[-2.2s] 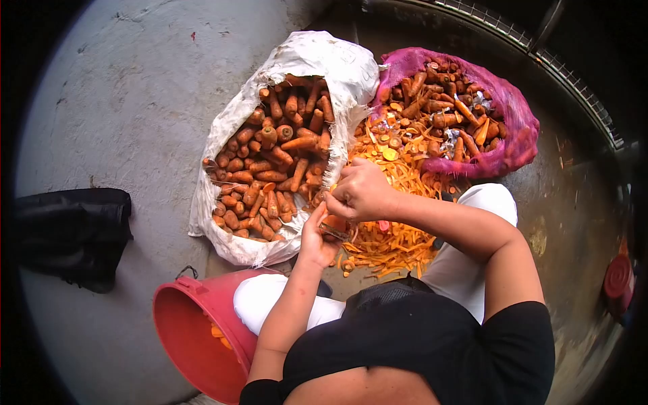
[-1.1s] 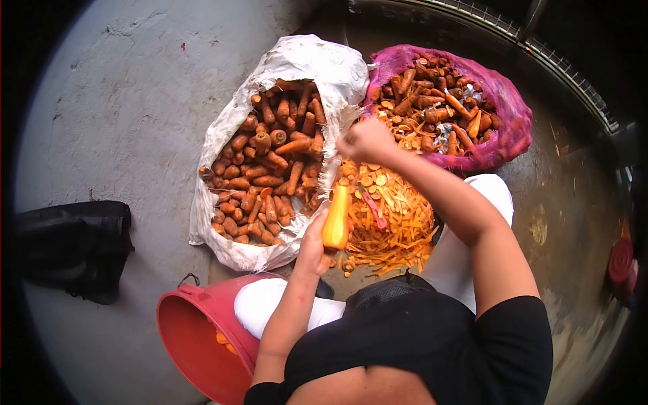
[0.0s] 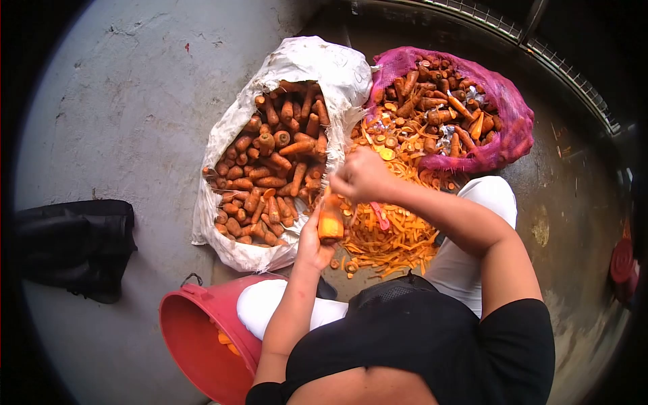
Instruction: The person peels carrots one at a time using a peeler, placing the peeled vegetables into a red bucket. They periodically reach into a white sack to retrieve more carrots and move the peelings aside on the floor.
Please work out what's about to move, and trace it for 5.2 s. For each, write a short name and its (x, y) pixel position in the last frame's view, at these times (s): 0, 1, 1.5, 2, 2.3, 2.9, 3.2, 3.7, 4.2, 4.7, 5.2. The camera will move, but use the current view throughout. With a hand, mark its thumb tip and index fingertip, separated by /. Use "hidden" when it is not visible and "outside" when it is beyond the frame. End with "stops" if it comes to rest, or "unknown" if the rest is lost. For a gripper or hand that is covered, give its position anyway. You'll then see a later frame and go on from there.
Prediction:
tapered carrot: (330, 218) (331, 226) (332, 221) (334, 226) (336, 231) (332, 227) (333, 231) (336, 226) (332, 233) (330, 226) (322, 217)
Y-shaped peeler: (334, 200) (334, 237) (349, 169) (340, 222) (341, 227) (338, 203) (338, 238) (355, 143) (338, 242) (380, 134) (379, 173)
left hand: (316, 206)/(333, 205) (316, 208)/(333, 206) (319, 207)/(341, 205) (318, 204)/(340, 201) (322, 205)/(340, 203) (318, 209)/(337, 210) (322, 210)/(338, 206) (322, 210)/(347, 210) (319, 212)/(339, 211) (316, 212)/(338, 212) (310, 208)/(317, 204)
right hand: (333, 177)/(347, 185) (327, 209)/(345, 215) (345, 147)/(358, 162) (336, 193)/(353, 200) (334, 197)/(352, 204) (333, 173)/(345, 182) (329, 206)/(346, 213) (364, 117)/(376, 137) (326, 212)/(341, 217) (387, 134)/(398, 148) (375, 185)/(388, 174)

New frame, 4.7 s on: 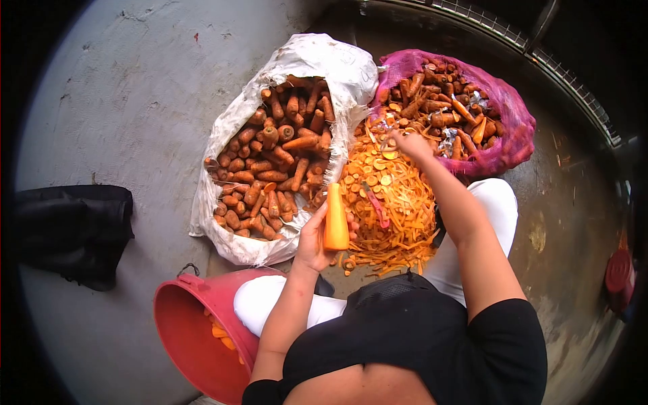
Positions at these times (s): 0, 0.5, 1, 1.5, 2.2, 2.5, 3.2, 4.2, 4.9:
tapered carrot: (335, 219) (326, 210) (319, 205) (321, 198) (343, 231) (350, 242) (347, 226) (332, 227) (330, 220)
Y-shaped peeler: (385, 133) (382, 172) stops
red-handled knife: (375, 205) (375, 205) (370, 194) (373, 193) (361, 198) (360, 236) (382, 254) (351, 248) (341, 229)
left hand: (321, 204)/(343, 205) (315, 200)/(321, 197) (301, 197)/(314, 198) (298, 196)/(316, 197) (338, 239)/(339, 232) (367, 256)/(350, 230) (336, 238)/(332, 226) (321, 236)/(319, 230) (320, 229)/(317, 224)
right hand: (392, 132)/(401, 147) (377, 183)/(391, 173) (379, 209)/(388, 199) (382, 204)/(386, 198) (358, 212)/(358, 202) (353, 248)/(355, 221) (387, 238)/(379, 243) (366, 239)/(368, 246) (359, 227)/(353, 224)

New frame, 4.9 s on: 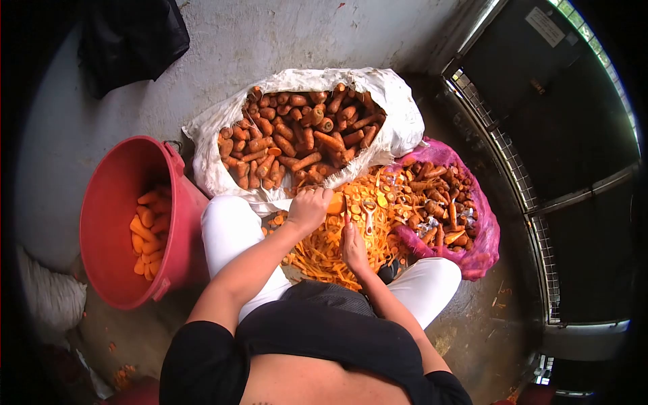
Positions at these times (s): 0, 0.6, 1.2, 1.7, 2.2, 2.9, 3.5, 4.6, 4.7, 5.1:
tapered carrot: (333, 204) (330, 207) (328, 210) (327, 211) (333, 213) (340, 218) (322, 202) hidden hidden hidden
red-handled knife: (346, 213) (343, 215) (342, 221) (341, 218) (347, 218) (363, 230) (363, 228) (352, 231) (350, 226) (344, 216)
left hand: (319, 204)/(322, 198) (316, 209)/(319, 203) (316, 218)/(317, 210) (321, 220)/(323, 205) (324, 229)/(332, 226) (338, 231)/(337, 209) (336, 217)/(332, 202) (175, 123)/(182, 121) (222, 108)/(227, 108) (262, 187)/(259, 183)
right hand: (348, 225)/(340, 222) (346, 226)/(340, 230) (343, 229)/(341, 220) (345, 229)/(342, 236) (352, 230)/(354, 233) (364, 228)/(364, 234) (364, 226)/(360, 238) (351, 231)/(355, 242) (350, 228)/(353, 240) (344, 220)/(351, 229)

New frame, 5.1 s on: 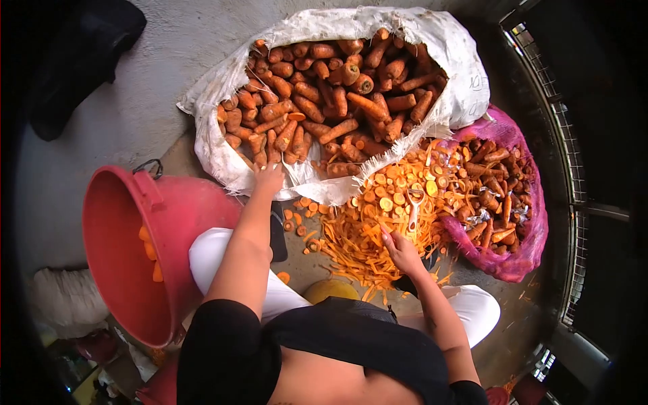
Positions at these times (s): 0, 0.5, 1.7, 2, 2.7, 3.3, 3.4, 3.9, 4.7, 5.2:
red-handled knife: (384, 227) (376, 236) (407, 208) (388, 213) (380, 205) (391, 201) (391, 199) (398, 193) (382, 204) (348, 219)
large thick carrot: hidden (258, 177) (377, 221) (372, 201) (383, 206) (361, 209) (361, 208) (365, 242) (350, 205) (356, 201)
left hand: (281, 171)/(278, 164) (276, 186)/(269, 184) (371, 241)/(368, 217) (357, 208)/(358, 192) (372, 216)/(371, 197) (372, 217)/(374, 200) (374, 214)/(375, 200) (384, 225)/(385, 225) (370, 193)/(360, 190) (366, 179)/(366, 192)
right hand: (384, 236)/(392, 242) (380, 236)/(388, 241) (424, 234)/(408, 231) (402, 236)/(393, 234) (395, 220)/(387, 218) (397, 215)/(400, 222) (397, 215)/(399, 221) (405, 209)/(405, 214) (394, 216)/(401, 217) (412, 218)/(420, 218)

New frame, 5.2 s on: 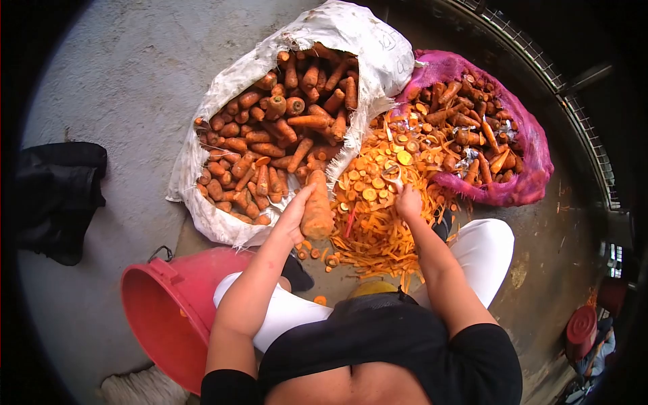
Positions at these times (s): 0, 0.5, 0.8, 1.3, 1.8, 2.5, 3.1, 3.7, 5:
Y-shaped peeler: (394, 179) (403, 144) (396, 183) (383, 254) (381, 253) (372, 284) (370, 252) (371, 172) (394, 184)
large thick carrot: (317, 207) (320, 211) (324, 244) (352, 243) (345, 236) (351, 245) (354, 266) (339, 247) (355, 262)
left hand: (313, 185)/(323, 194) (307, 187)/(328, 194) (307, 224)/(328, 223) (340, 221)/(365, 221) (334, 219)/(357, 214) (341, 220)/(364, 223) (344, 241)/(368, 248) (325, 231)/(349, 232) (345, 249)/(372, 252)
right hand: (398, 194)/(405, 190) (409, 153)/(399, 157) (403, 187)/(393, 184) (372, 203)/(384, 209) (371, 207)/(381, 213) (362, 233)/(379, 241) (365, 209)/(383, 217) (379, 158)/(383, 160) (397, 153)/(410, 168)

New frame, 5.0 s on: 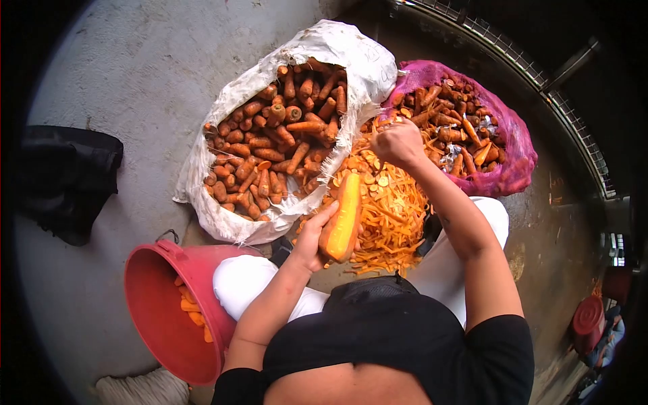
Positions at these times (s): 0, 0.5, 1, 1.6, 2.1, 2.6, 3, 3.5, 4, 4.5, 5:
Y-shaped peeler: (373, 157) (344, 213) (342, 226) (376, 139) (345, 214) (344, 223) (365, 150) (347, 213) (345, 226) (358, 143) (347, 219)
large thick carrot: (342, 219) (331, 206) (337, 213) (335, 214) (334, 206) (338, 209) (339, 219) (331, 203) (339, 206) (324, 199) (337, 206)
left hand: (333, 205)/(356, 210) (318, 189)/(337, 188) (327, 193)/(346, 196) (323, 200)/(348, 206) (323, 186)/(342, 187) (327, 190)/(346, 191) (330, 203)/(352, 210) (322, 185)/(340, 185) (329, 186)/(346, 187) (312, 183)/(335, 185) (329, 186)/(348, 187)
right hand: (376, 136)/(388, 149) (342, 176)/(359, 188) (339, 189)/(362, 196) (381, 119)/(389, 134) (344, 180)/(360, 189) (341, 186)/(360, 195) (376, 129)/(384, 145) (345, 177)/(358, 188) (343, 188)/(362, 196) (371, 120)/(379, 140) (344, 186)/(366, 193)

